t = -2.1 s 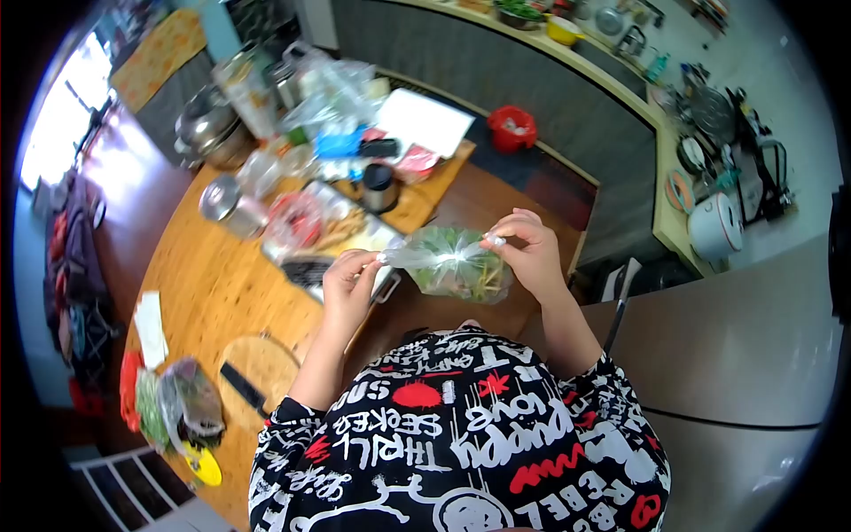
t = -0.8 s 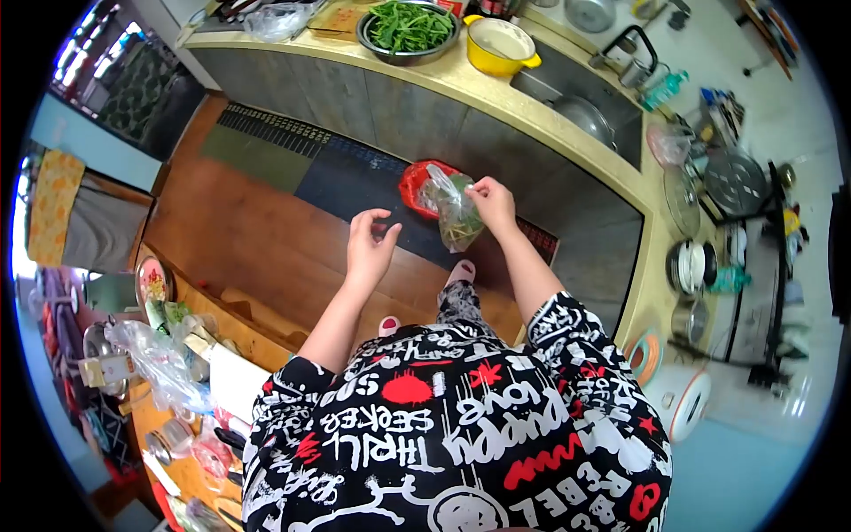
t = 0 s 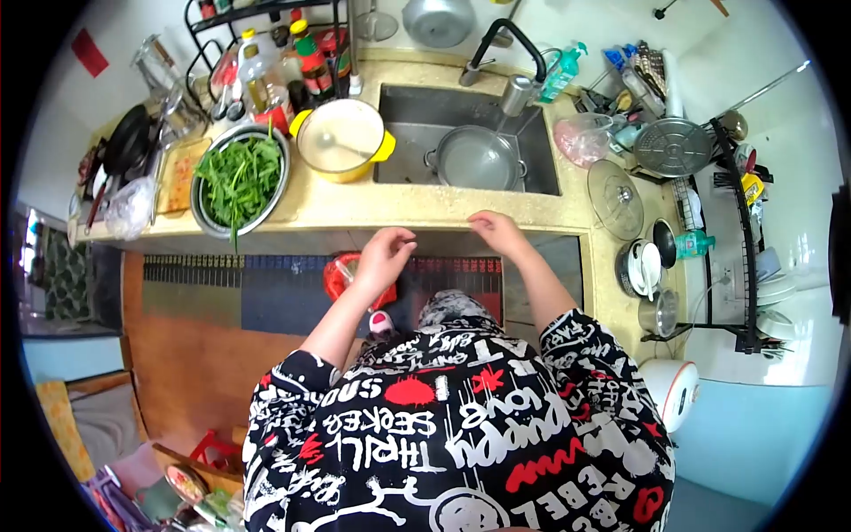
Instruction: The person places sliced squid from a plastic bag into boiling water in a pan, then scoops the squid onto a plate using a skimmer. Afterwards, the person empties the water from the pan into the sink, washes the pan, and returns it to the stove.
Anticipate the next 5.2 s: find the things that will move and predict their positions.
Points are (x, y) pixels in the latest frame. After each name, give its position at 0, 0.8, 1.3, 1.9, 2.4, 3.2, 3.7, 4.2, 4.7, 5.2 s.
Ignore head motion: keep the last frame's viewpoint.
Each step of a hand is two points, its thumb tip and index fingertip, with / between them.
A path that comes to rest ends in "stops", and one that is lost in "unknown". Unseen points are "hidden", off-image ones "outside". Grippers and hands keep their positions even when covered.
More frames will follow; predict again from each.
left hand: (411, 245)/(408, 237) (487, 144)/(490, 145) (484, 151)/(487, 151) (486, 144)/(489, 145) (477, 138)/(480, 141) (479, 134)/(467, 130) (401, 256)/(395, 238) (222, 414)/(214, 398) (147, 350)/(144, 334) (108, 295)/(105, 284)
right hand: (473, 226)/(470, 222) (494, 145)/(492, 144) (488, 149)/(484, 150) (513, 142)/(511, 140) (503, 73)/(499, 61) (523, 152)/(516, 145) (447, 229)/(414, 221) (263, 370)/(256, 361) (184, 321)/(183, 312) (130, 261)/(132, 258)

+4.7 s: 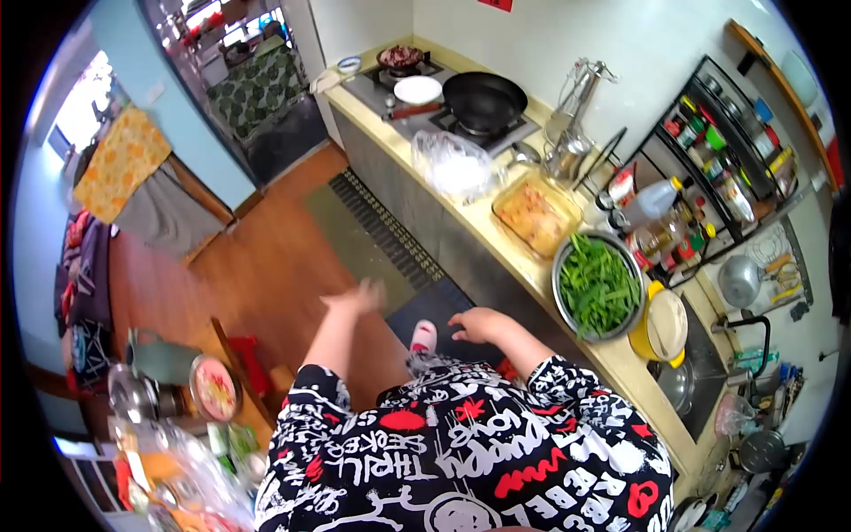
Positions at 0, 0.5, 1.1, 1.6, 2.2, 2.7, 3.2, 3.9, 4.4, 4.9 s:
left hand: (355, 296)/(365, 279) (340, 187)/(348, 177) (439, 145)/(438, 144) (402, 152)/(407, 151) (352, 129)/(354, 119) (356, 133)/(360, 129) (425, 145)/(424, 140) (434, 129)/(440, 136) (428, 140)/(433, 148) (426, 135)/(430, 143)
right hand: (454, 337)/(450, 323) (435, 217)/(435, 215) (468, 179)/(489, 168) (445, 170)/(464, 164) (420, 93)/(429, 88) (470, 152)/(481, 148) (479, 171)/(494, 164) (487, 165)/(483, 169) (484, 128)/(475, 130) (484, 133)/(483, 136)

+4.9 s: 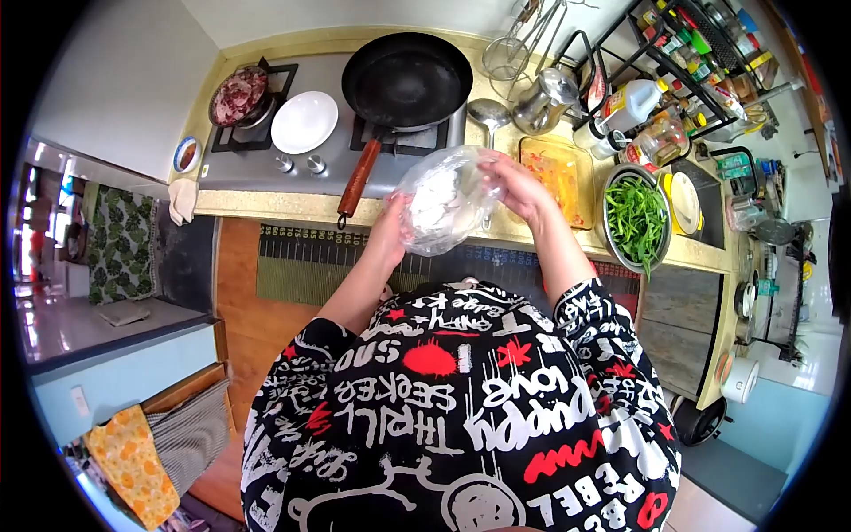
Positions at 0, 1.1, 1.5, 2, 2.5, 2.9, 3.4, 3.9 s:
clear plastic squid bag: (445, 199) (453, 209) (462, 213) (449, 204) (450, 199) (452, 199) (448, 200) (436, 205)
metal skimmer: (489, 128) (515, 133) (541, 124) (497, 139) (496, 130) (497, 123) stops
left hand: (398, 195)/(408, 200) (407, 194)/(413, 197) (410, 180)/(416, 189) (412, 172)/(414, 177) (421, 171)/(423, 174) (431, 171)/(437, 176) (414, 195)/(408, 190) (398, 196)/(408, 197)
right hand: (488, 158)/(475, 153) (516, 197)/(528, 184) (534, 196)/(540, 187) (496, 192)/(505, 185) (503, 176)/(501, 175) (477, 194)/(484, 190) (493, 182)/(474, 186) (469, 172)/(436, 191)

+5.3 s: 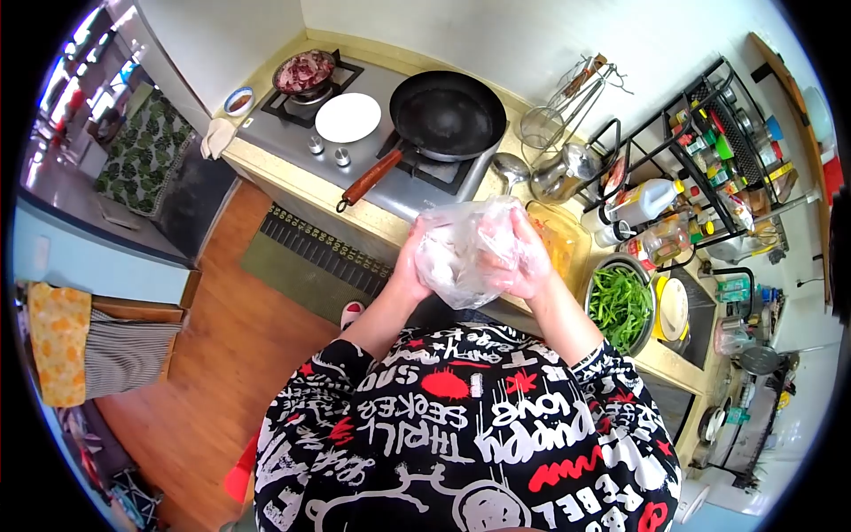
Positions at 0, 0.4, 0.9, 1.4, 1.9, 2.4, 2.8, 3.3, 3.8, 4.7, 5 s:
clear plastic squid bag: (472, 251) (462, 245) (455, 202) (433, 179) (426, 146) (450, 112) (496, 183) (522, 279) (564, 375) (556, 377) (549, 367)
sliced white squid: (444, 259) (441, 254) (427, 213) (414, 181) (418, 129) (446, 124) stops
left hand: (420, 218)/(451, 217) (413, 214)/(450, 216) (410, 161)/(446, 170) (396, 125)/(425, 125) (401, 108)/(427, 105) (431, 52)/(451, 57) (476, 189)/(476, 176) (531, 286)/(544, 281) (554, 456)/(606, 372) (556, 401)/(566, 382) (473, 368)/(475, 352)
right hand: (519, 206)/(478, 222) (519, 189)/(475, 192) (509, 140)/(471, 138) (489, 128)/(458, 123) (435, 161)/(429, 156) (465, 148)/(467, 142) (576, 169)/(579, 162) (559, 313)/(563, 300) (586, 400)/(578, 374) (573, 389)/(573, 390) (550, 378)/(552, 371)

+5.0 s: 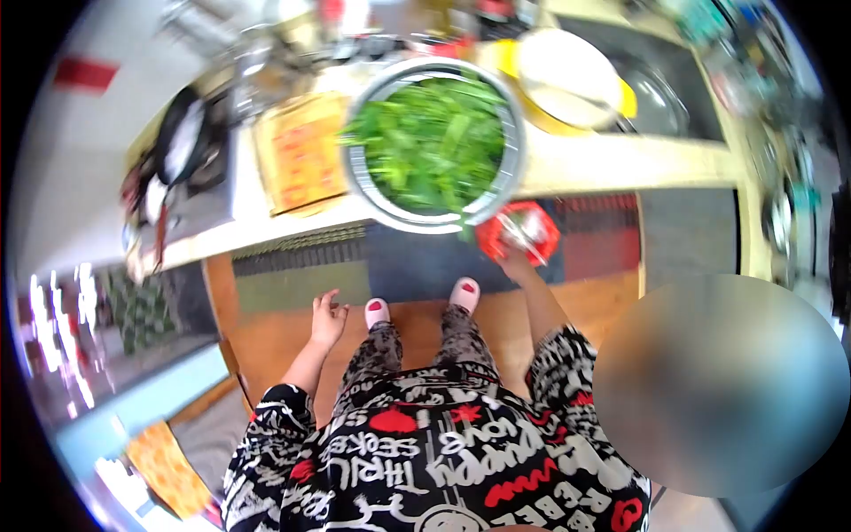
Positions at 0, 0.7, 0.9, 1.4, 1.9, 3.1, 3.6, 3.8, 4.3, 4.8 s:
metal skimmer: (192, 148) (192, 148) (197, 155) (112, 183) (144, 166) (127, 168) (120, 182) (124, 165) (114, 198) (125, 142)
left hand: (345, 306)/(337, 290) (153, 306)/(149, 300) (137, 283)/(134, 278) (147, 256)/(147, 251) (138, 254)/(138, 249) (135, 233)/(138, 229) (136, 227)/(138, 223) stops
right hand: (491, 257)/(495, 245) (240, 204)/(240, 184) (251, 196)/(245, 171) (161, 223)/(158, 201) (178, 173)/(179, 154) (163, 184)/(165, 165) (155, 198)/(161, 179) (160, 184)/(160, 166) (146, 204)/(150, 184) (160, 163)/(157, 143)

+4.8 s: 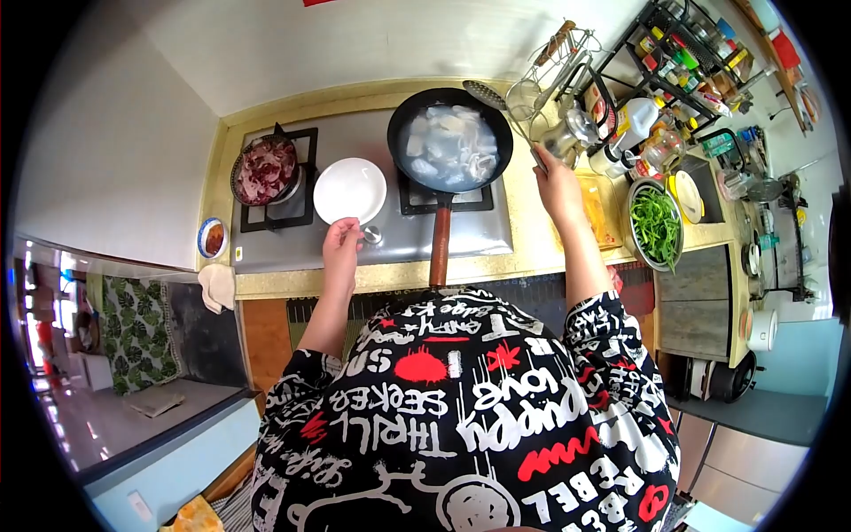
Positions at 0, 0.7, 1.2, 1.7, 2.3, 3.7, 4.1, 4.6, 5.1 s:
metal skimmer: (503, 112) (458, 147) (473, 145) (441, 156) (503, 126) (504, 139) (489, 157) (497, 152) (476, 167)
left hand: (356, 225)/(357, 221) (359, 223)/(361, 219) (363, 224)/(365, 220) (363, 222)/(365, 218) (363, 221)/(364, 217) (376, 228)/(377, 225) (377, 224)/(378, 221) (377, 220)/(379, 217) (371, 225)/(371, 222)
right hand: (537, 170)/(538, 147) (507, 205)/(506, 184) (515, 200)/(514, 179) (495, 209)/(492, 187) (535, 184)/(535, 161) (539, 188)/(538, 168) (538, 212)/(534, 193) (541, 203)/(539, 184) (534, 212)/(529, 191)

